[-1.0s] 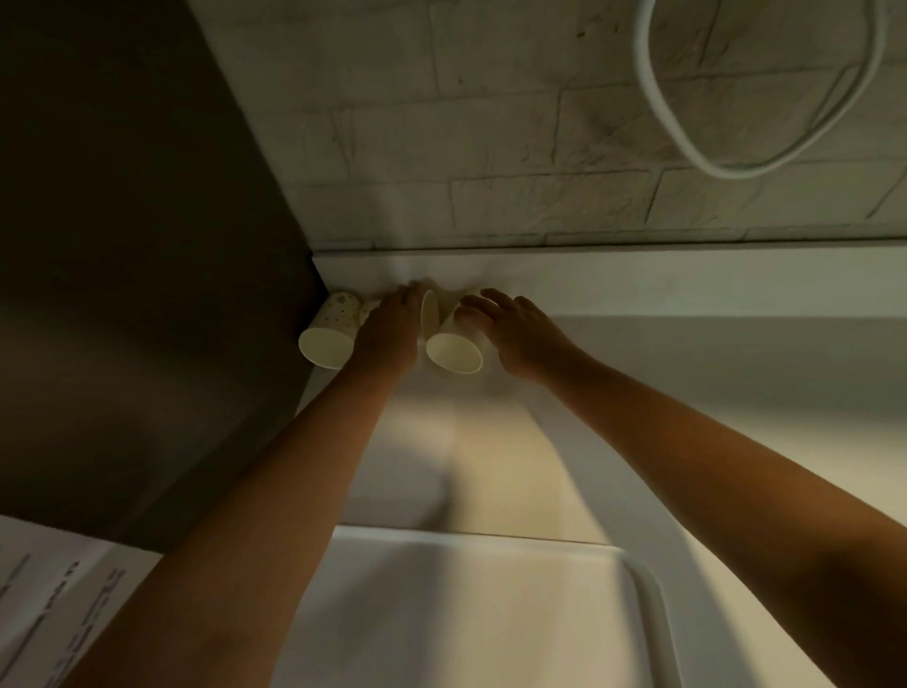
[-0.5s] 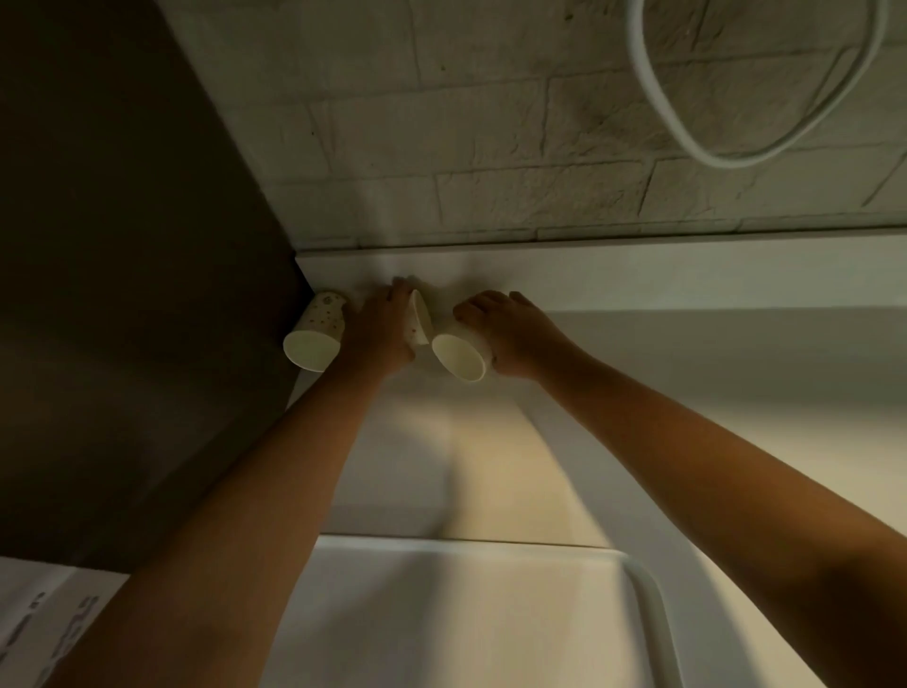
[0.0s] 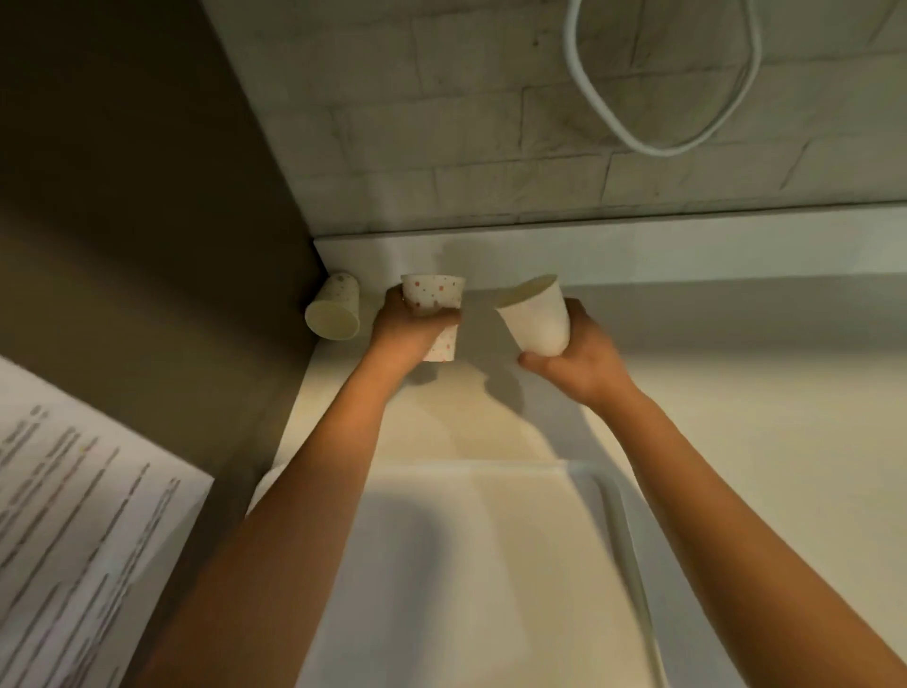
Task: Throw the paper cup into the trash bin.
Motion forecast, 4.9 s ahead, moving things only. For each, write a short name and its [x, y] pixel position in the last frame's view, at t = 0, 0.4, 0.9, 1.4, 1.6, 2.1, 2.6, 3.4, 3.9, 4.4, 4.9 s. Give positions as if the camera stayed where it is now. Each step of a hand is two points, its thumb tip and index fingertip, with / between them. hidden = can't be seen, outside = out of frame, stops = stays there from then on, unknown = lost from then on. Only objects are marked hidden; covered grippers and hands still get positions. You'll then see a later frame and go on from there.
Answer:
orange-dotted paper cup: [434, 316] [495, 444] [632, 684] outside outside outside outside outside stops
plain white paper cup: [536, 316] [632, 452] outside outside outside outside outside outside stops
left hand: [464, 307]/[428, 293] [520, 471]/[510, 454] outside unknown
right hand: [520, 352]/[549, 303] [597, 508]/[645, 452] outside outside outside outside outside outside outside outside [489, 513]/[484, 495]

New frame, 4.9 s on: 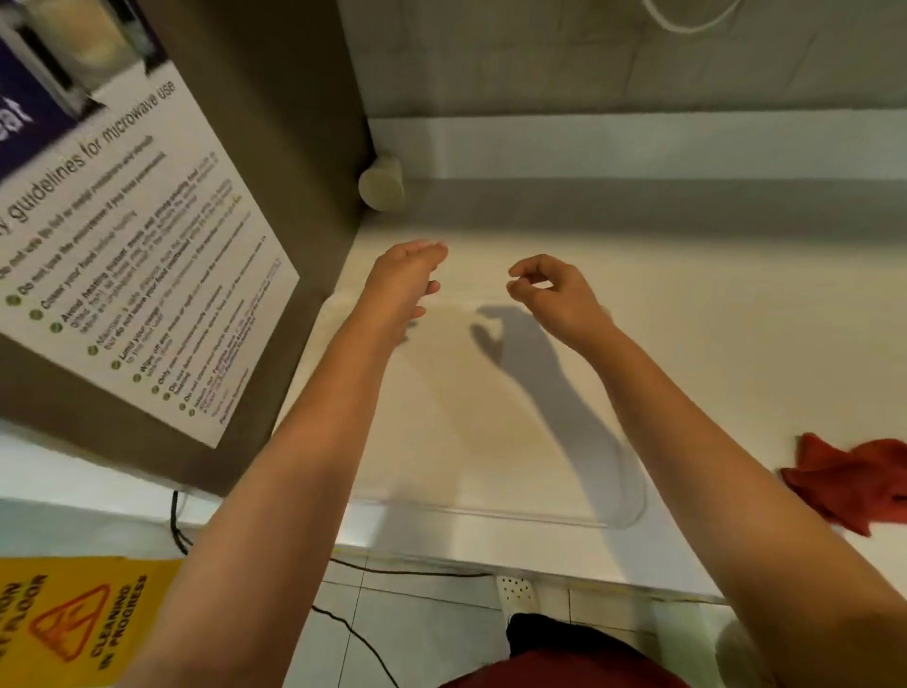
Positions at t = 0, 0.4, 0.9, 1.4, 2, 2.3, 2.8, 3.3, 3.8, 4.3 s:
orange-dotted paper cup: [383, 184] [383, 184] [386, 167] [404, 176] [477, 211] [536, 285] [701, 427] outside [870, 672] [820, 640]
left hand: [441, 237]/[432, 234] [423, 184]/[384, 169] [419, 193]/[381, 150] [420, 194]/[385, 163] [489, 230]/[449, 211] [536, 313]/[506, 284] [708, 495]/[673, 419] outside outside/[839, 653] [883, 676]/[793, 630]
right hand: [511, 276]/[507, 270] [472, 216]/[474, 203] [470, 217]/[476, 207] [469, 216]/[475, 205] [521, 257]/[527, 240] [589, 332]/[597, 305] [733, 475]/[741, 443] outside outside outside

